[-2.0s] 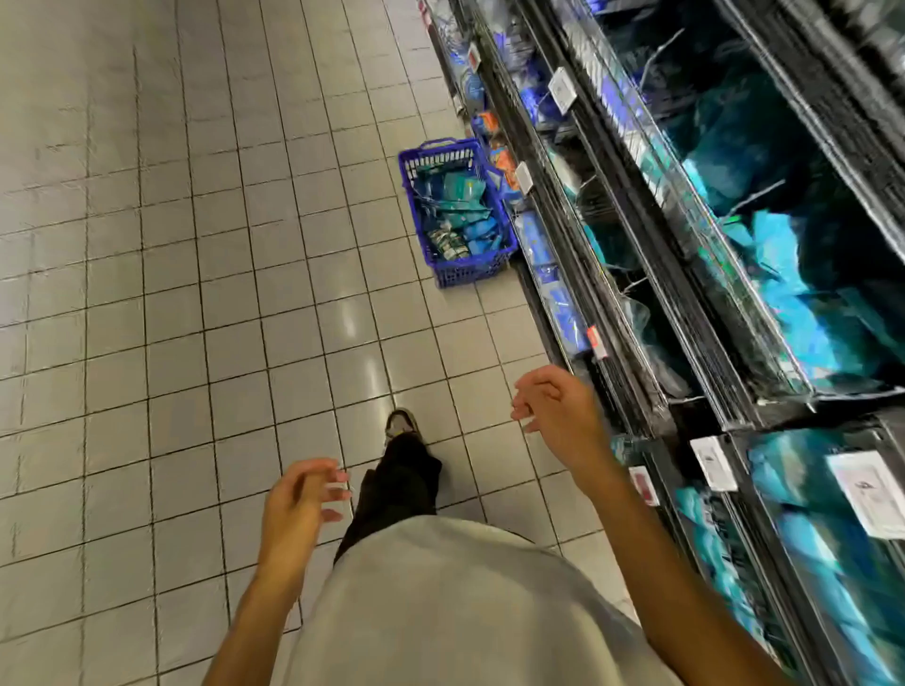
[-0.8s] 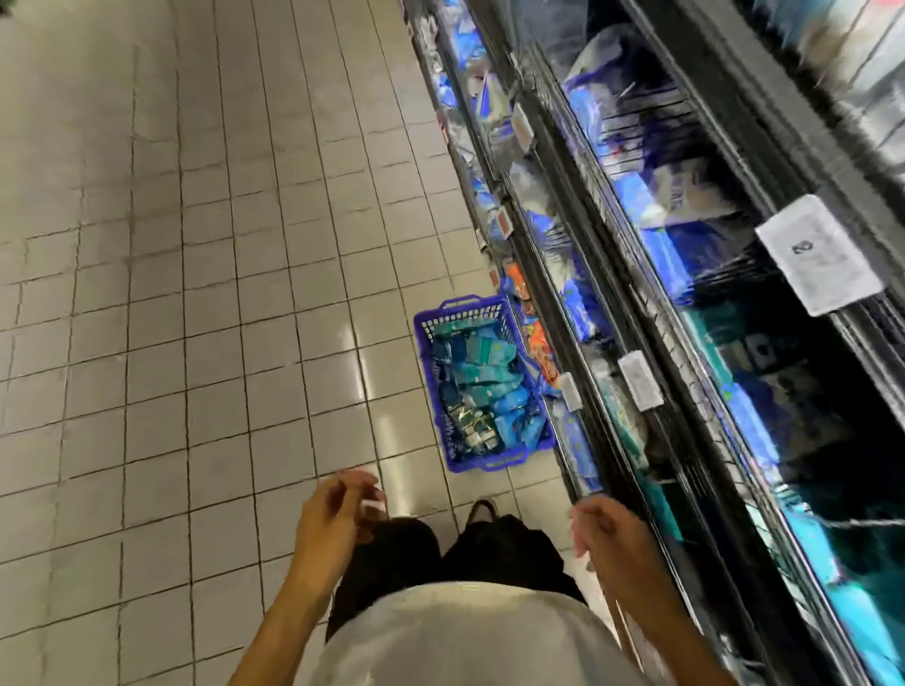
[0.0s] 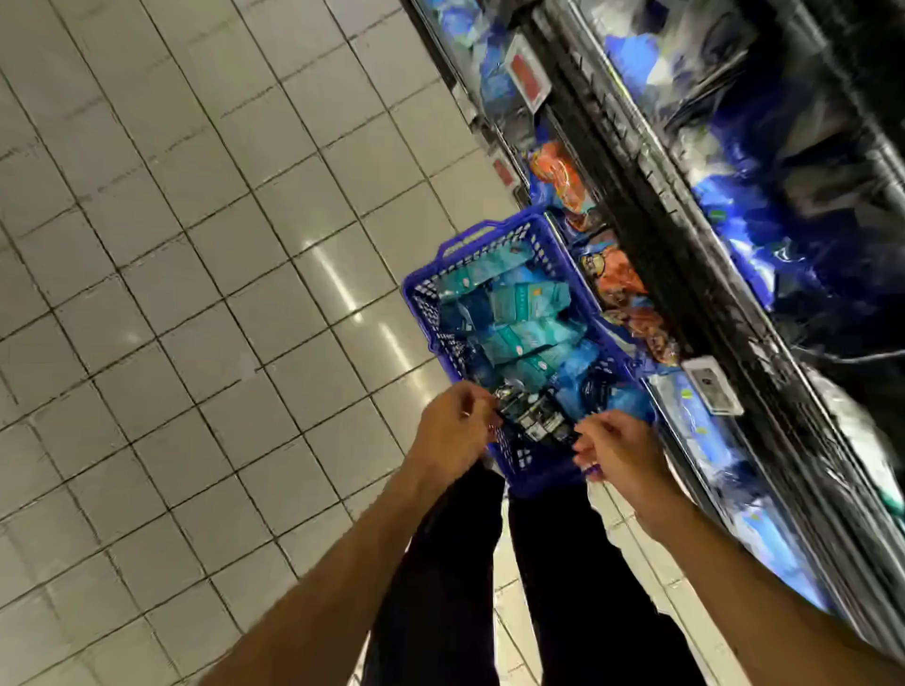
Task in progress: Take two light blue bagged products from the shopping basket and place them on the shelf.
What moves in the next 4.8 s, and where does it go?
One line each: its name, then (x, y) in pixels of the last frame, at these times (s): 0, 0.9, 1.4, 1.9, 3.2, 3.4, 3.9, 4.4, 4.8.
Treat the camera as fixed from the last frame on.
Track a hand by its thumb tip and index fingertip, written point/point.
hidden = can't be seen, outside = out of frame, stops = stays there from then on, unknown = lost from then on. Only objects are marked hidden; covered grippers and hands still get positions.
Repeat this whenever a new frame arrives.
light blue salt pouch: (525, 339) (534, 345) (506, 384) (433, 479) hidden hidden hidden hidden hidden
light blue salt pouch: (537, 368) (543, 377) (549, 412) (611, 488) hidden hidden hidden hidden hidden
left hand: (478, 403)/(498, 417) (525, 363)/(518, 347) (510, 394)/(515, 393) (439, 483)/(446, 448) unknown
right hand: (583, 426)/(577, 434) (531, 368)/(541, 368) (536, 414)/(540, 394) (610, 546)/(606, 471) unknown

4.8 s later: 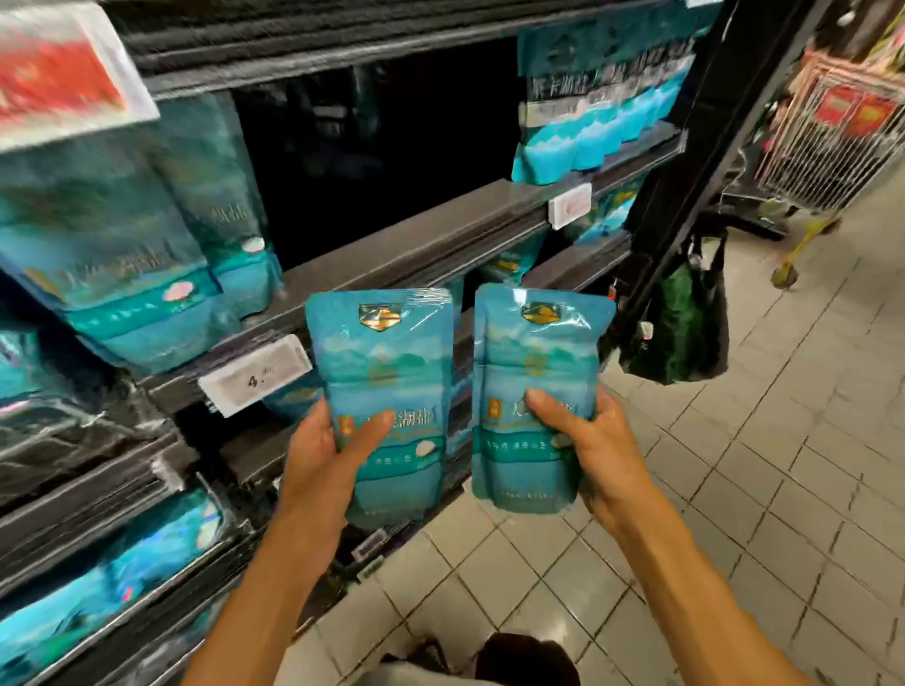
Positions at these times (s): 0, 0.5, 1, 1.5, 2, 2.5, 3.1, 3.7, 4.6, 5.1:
light blue salt pouch: (386, 402) (294, 431) (268, 480) (288, 425) (396, 341) (431, 178) (348, 190) (347, 201) (347, 201) hidden
light blue salt pouch: (534, 397) (356, 191) (284, 204) (283, 203) (278, 217) (278, 217) (278, 217) (278, 217) (278, 217) hidden
left hand: (389, 417)/(378, 382) (367, 384)/(320, 376) (340, 419)/(293, 418) (343, 382)/(314, 365) (435, 297)/(409, 281) (359, 324)/(392, 322) (294, 411)/(325, 400) (300, 400)/(331, 383) outside outside
right hand: (528, 399)/(529, 374) (360, 181)/(370, 170) (257, 183)/(276, 159) (305, 225)/(330, 222) (443, 281)/(424, 271) (450, 133)/(458, 127) (359, 163)/(364, 153) (418, 208)/(423, 184) (478, 560)/(477, 574) outside

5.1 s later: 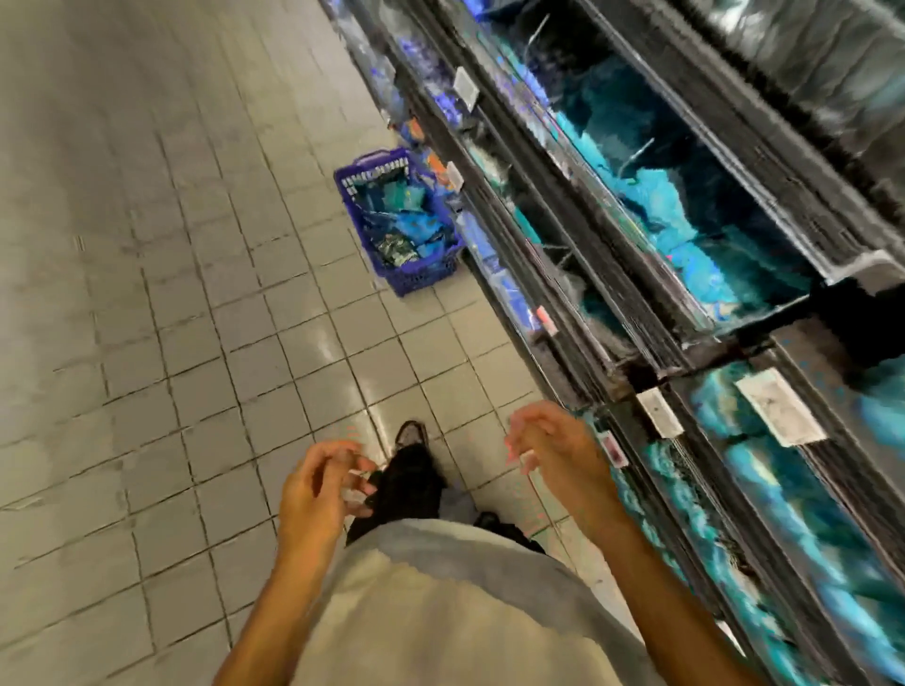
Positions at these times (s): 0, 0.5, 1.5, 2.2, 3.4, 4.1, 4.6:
light blue salt pouch: (402, 197) (402, 197) (402, 197) (402, 197) (406, 204) (379, 147) (357, 47)
light blue salt pouch: (379, 180) (379, 180) (379, 180) (379, 180) (391, 181) (335, 118) outside
left hand: (342, 452)/(362, 452) (234, 309)/(253, 308) (231, 104)/(249, 108) (313, 123)/(319, 129) (375, 203)/(375, 182) (334, 117)/(349, 127) outside/(305, 11)
right hand: (511, 428)/(509, 433) (405, 271)/(397, 273) (375, 105)/(374, 95) (375, 141)/(373, 132) (398, 202)/(397, 206) (373, 143)/(378, 156) (351, 50)/(361, 58)

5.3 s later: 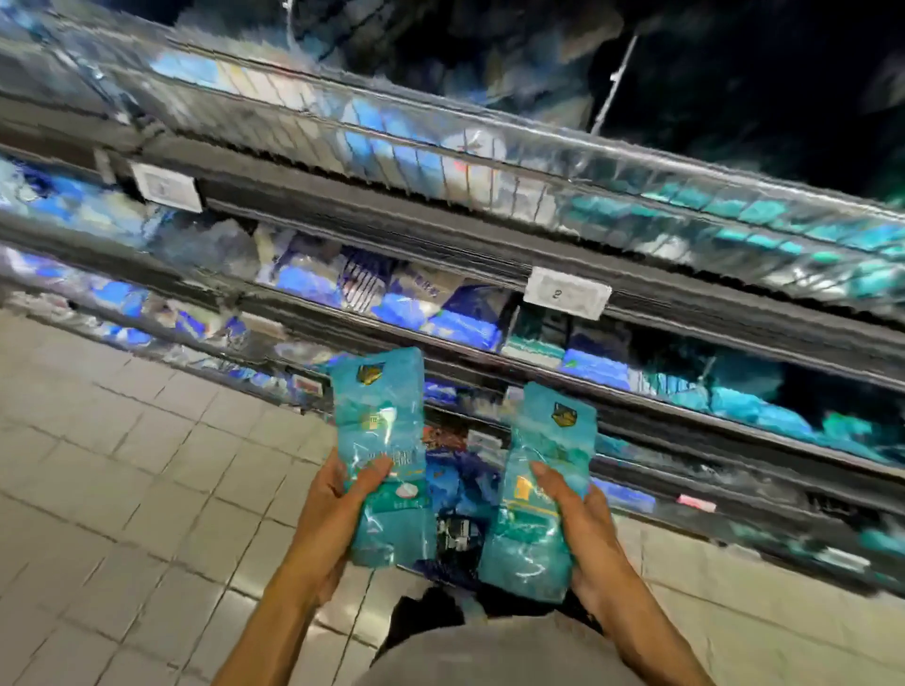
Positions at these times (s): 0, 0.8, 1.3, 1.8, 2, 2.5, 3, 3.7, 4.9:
light blue salt pouch: (539, 492) outside outside outside outside outside outside outside outside
light blue salt pouch: (385, 458) outside outside outside outside outside outside outside outside
left hand: (390, 465)/(385, 447) outside outside outside outside outside outside outside outside
right hand: (531, 463)/(544, 457) outside outside outside outside outside outside outside outside

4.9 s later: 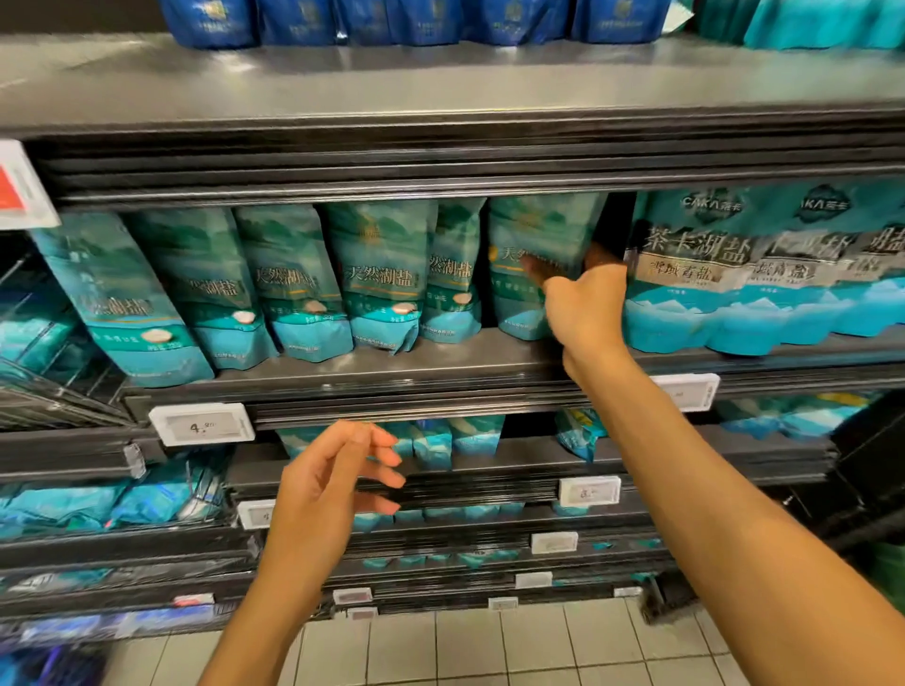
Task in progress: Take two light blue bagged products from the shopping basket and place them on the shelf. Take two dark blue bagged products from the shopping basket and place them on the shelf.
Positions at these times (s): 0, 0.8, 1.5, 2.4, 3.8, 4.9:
light blue salt pouch: (540, 263) (513, 287) stops
left hand: (357, 433)/(394, 450) (307, 436)/(357, 457) (238, 610)/(274, 620) outside outside outside
right hand: (530, 277)/(536, 253) (516, 306)/(536, 311) (456, 610)/(440, 619) outside outside outside

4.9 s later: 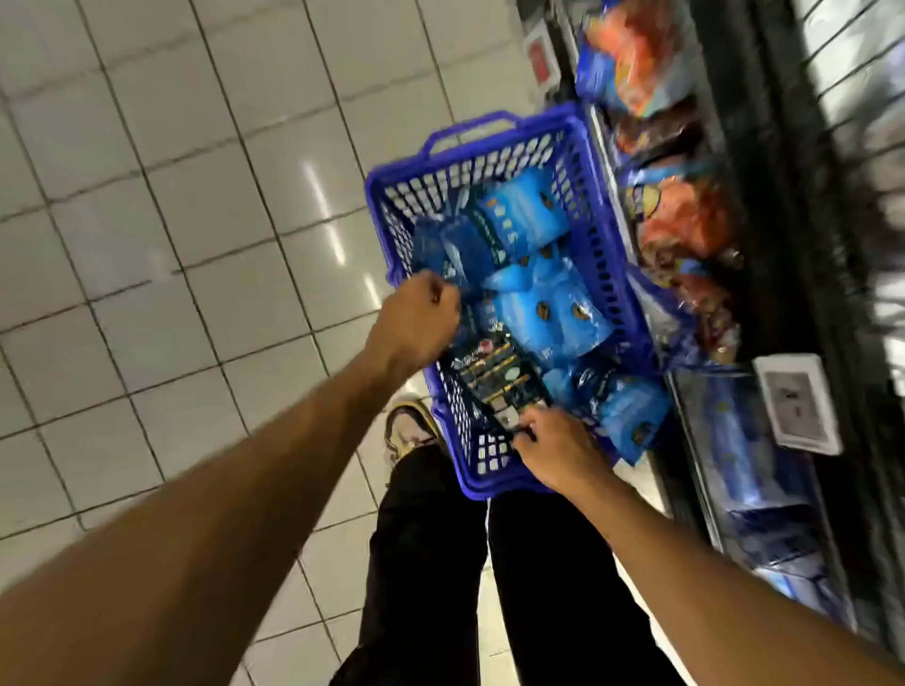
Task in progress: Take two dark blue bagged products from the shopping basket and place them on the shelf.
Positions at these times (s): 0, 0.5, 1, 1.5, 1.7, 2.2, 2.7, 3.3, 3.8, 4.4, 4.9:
dark blue salt pouch: (502, 226) (487, 243) (469, 263) (156, 464) hidden hidden hidden hidden hidden hidden hidden
dark blue salt pouch: (518, 320) (518, 320) (551, 360) (755, 541) hidden hidden hidden hidden hidden hidden hidden

